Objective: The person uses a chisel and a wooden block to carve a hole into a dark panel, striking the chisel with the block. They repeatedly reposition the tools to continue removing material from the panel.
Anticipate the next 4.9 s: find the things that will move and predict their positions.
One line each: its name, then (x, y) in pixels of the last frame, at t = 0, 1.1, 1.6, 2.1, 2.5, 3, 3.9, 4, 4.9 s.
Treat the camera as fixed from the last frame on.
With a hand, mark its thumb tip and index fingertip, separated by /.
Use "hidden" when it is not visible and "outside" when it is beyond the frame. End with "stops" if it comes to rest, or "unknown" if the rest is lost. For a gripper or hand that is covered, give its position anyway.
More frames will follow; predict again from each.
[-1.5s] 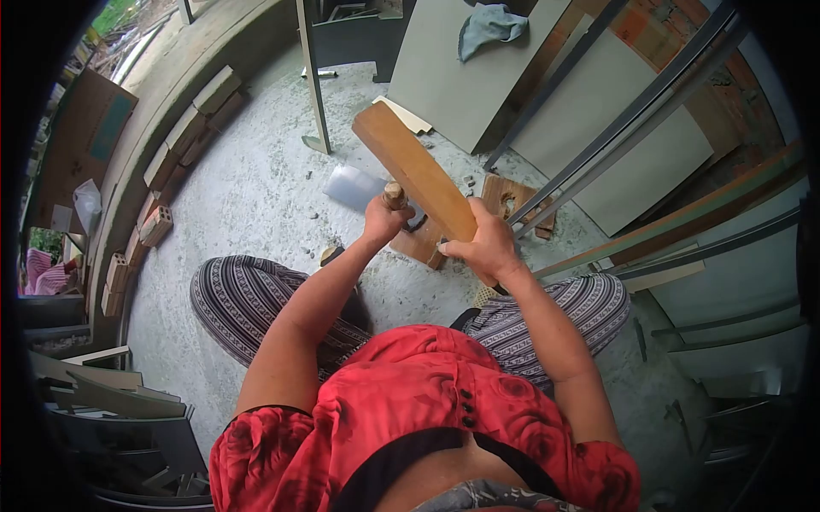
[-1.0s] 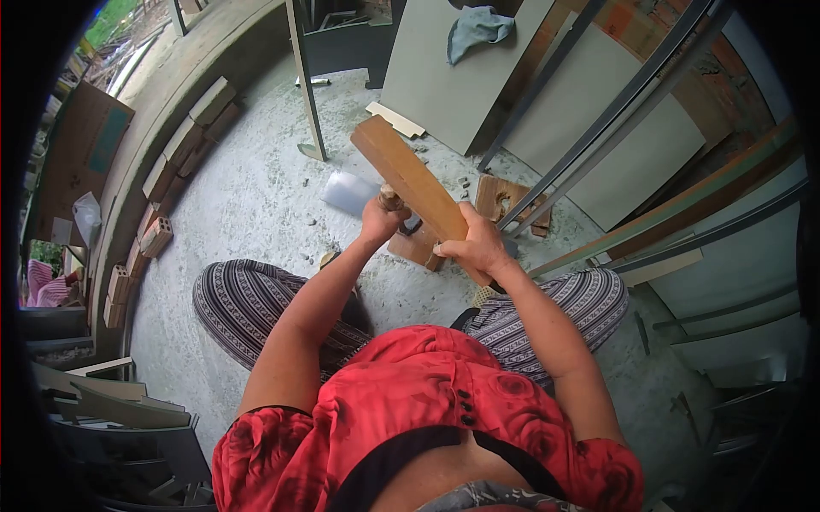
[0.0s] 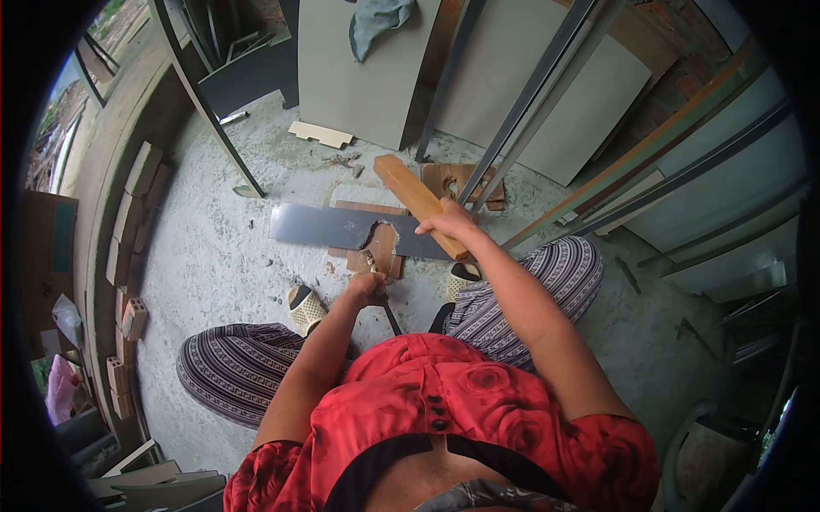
long wooden block: (420, 205) (408, 227) (391, 207) (381, 213) (385, 221) (317, 276) stops
wooden-handled chisel: (379, 289) (354, 269) (339, 262) (309, 173) (279, 200) (249, 167) (244, 168) (252, 171) (311, 194)
dark gray notched panel: (365, 228) (365, 228) (335, 213) (314, 229) stops
left hand: (384, 275)/(386, 280) (356, 251)/(357, 257) (342, 246)/(339, 251) (331, 178)/(321, 175) (294, 220)/(281, 197) (269, 187)/(253, 178) (262, 191)/(248, 175) unknown
right hand: (421, 232)/(440, 210) (419, 254)/(426, 231) (395, 238)/(412, 211) (394, 250)/(411, 219) (395, 261)/(409, 224) (291, 226)/(297, 230) unknown

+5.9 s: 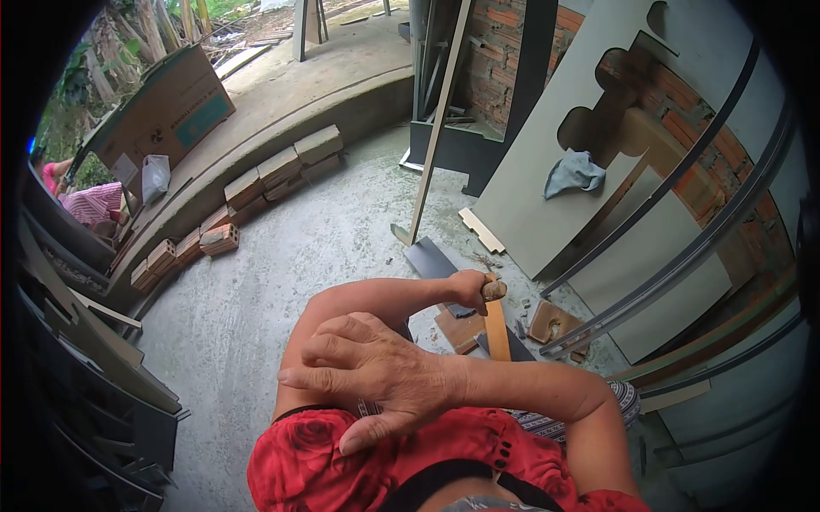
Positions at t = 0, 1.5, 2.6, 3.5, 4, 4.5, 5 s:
long wooden block: (497, 333) (497, 333) (497, 333) (503, 322) (529, 262) (524, 263) (503, 299)
wooden-handled chisel: (492, 293) hidden (471, 261) (463, 286) (465, 285) (466, 286) (467, 293)
right hand: (349, 455)/(292, 369) (378, 477)/(341, 400) (503, 306)/(505, 309) (496, 362)/(511, 343) (514, 317)/(528, 298) (516, 342)/(536, 310) (512, 353)/(530, 328)

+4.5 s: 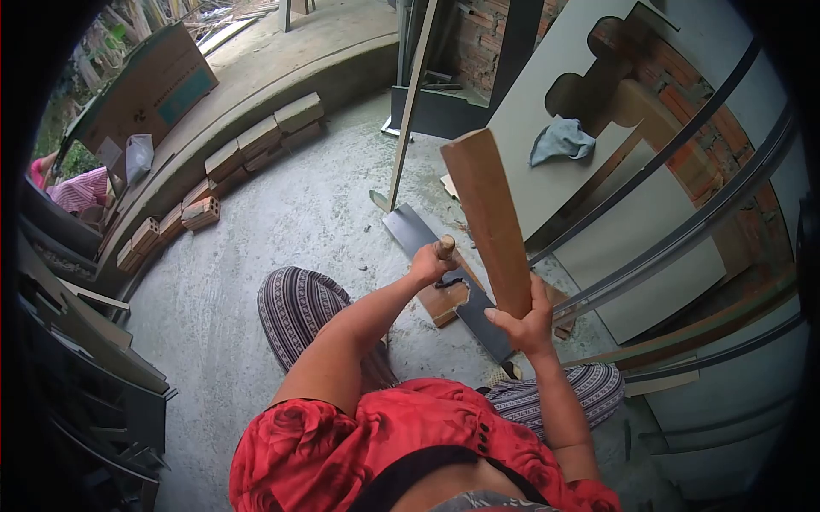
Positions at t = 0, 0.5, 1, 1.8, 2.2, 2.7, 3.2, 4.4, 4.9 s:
long wooden block: (496, 228) (480, 269) (534, 226) (484, 259) (505, 253) (464, 272) (474, 265) (498, 238) (498, 254)
wooden-handled chisel: (443, 253) (444, 261) (448, 258) (445, 261) (440, 257) (440, 264) (440, 270) (440, 256) (440, 257)
left hand: (457, 265)/(448, 257) (457, 269)/(456, 260) (458, 271)/(454, 263) (461, 270)/(465, 262) (452, 270)/(448, 263) (449, 263)/(448, 255) (455, 269)/(457, 261) stops
right hand: (489, 314)/(512, 281) (488, 326)/(508, 300) (497, 310)/(523, 275) (486, 322)/(505, 298) (493, 313)/(509, 289) (472, 326)/(491, 291) (479, 322)/(498, 295) (482, 317)/(502, 279) (487, 318)/(501, 291)

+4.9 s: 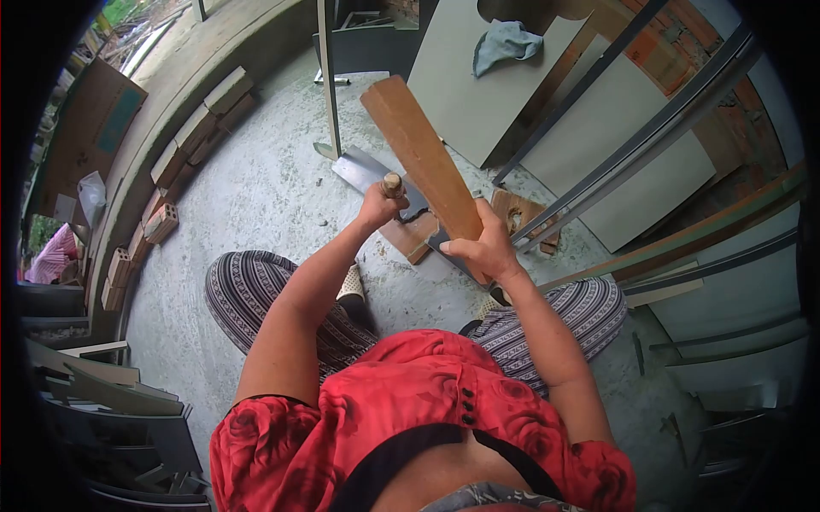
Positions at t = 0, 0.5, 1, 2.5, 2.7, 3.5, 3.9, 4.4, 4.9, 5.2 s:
long wooden block: (429, 169) (452, 142) (426, 143) (422, 138) (415, 195) (444, 171) (442, 197) (449, 229) stops
wooden-handled chisel: (392, 192) (401, 194) (400, 195) (390, 193) (387, 200) (385, 196) (361, 197) (415, 229) (380, 189) (383, 192)
left hand: (408, 204)/(407, 197) (411, 208)/(408, 199) (411, 206)/(413, 193) (405, 204)/(402, 199) (407, 205)/(406, 196) (401, 203)/(396, 196) (376, 197)/(372, 191) (415, 226)/(413, 211) (396, 191)/(390, 186) (400, 200)/(394, 195)
right hand: (448, 248)/(460, 213) (457, 238)/(474, 195) (445, 247)/(464, 202) (444, 248)/(464, 198) (444, 252)/(460, 212) (453, 239)/(452, 219) (443, 242)/(454, 225) (449, 265)/(476, 238) stops

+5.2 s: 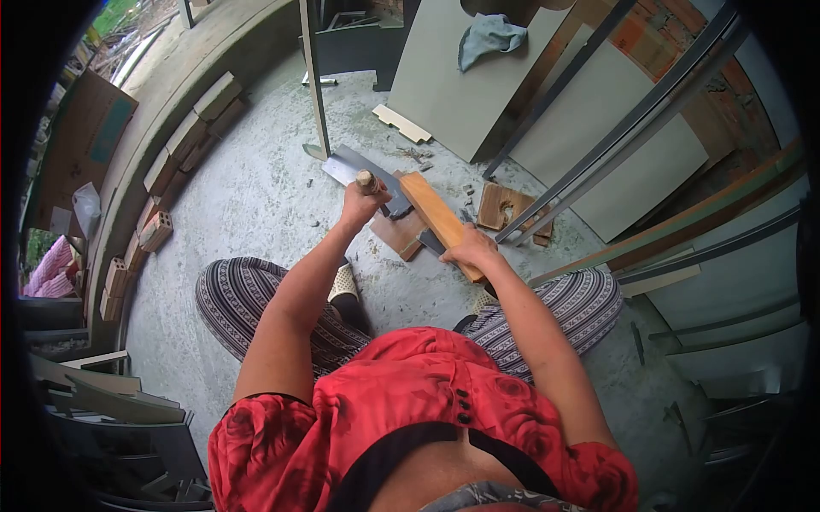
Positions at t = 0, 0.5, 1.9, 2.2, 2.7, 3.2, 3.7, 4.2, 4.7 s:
long wooden block: (439, 221) (439, 222) (414, 167) (410, 195) (410, 197) (409, 197) (410, 197) (408, 198) (401, 180)
left hand: (389, 197)/(382, 192) (392, 200)/(386, 193) (396, 200)/(392, 191) (398, 197)/(398, 188) stops
right hand: (442, 260)/(469, 231) (442, 260)/(470, 231) (433, 251)/(455, 206) (431, 259)/(450, 224) (424, 261)/(448, 225) (423, 261)/(446, 226) (426, 262)/(448, 226) (426, 262)/(447, 225) (424, 256)/(445, 214)

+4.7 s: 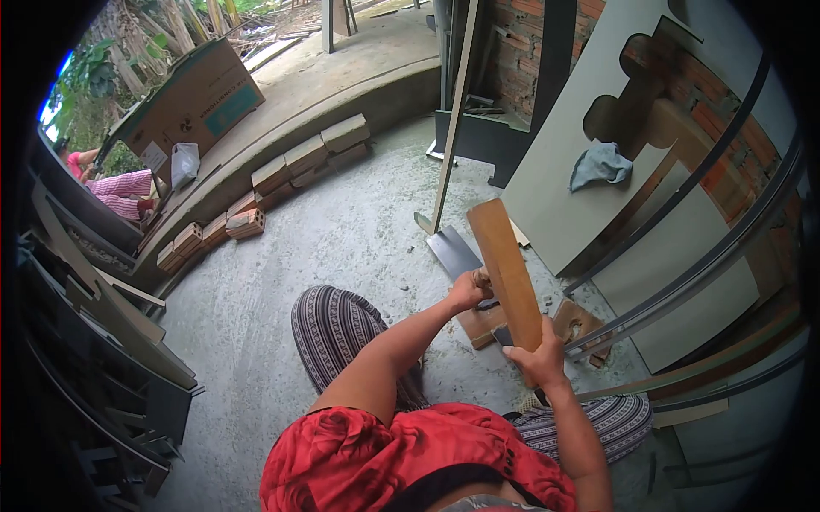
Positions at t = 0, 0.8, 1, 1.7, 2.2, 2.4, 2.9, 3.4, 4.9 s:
long wooden block: (509, 282) (498, 295) (501, 297) (511, 323) stops
wooden-handled chisel: (482, 282) (476, 286) (477, 284) (479, 278) (467, 273) (466, 271) (462, 266) (459, 260) (485, 295)
left hand: (496, 295)/(496, 281) (495, 291)/(493, 284) (496, 294)/(495, 286) (489, 294)/(489, 282) (480, 286)/(479, 277) (478, 284)/(477, 275) (473, 273)/(472, 267) (468, 259)/(466, 255) (493, 309)/(499, 295)
right hand: (508, 350)/(534, 320) (503, 356)/(530, 329) (501, 352)/(522, 328) (506, 362)/(532, 339) (511, 374)/(537, 347) (512, 375)/(536, 349) (512, 375)/(536, 349) (512, 374)/(536, 347) (504, 364)/(529, 341)

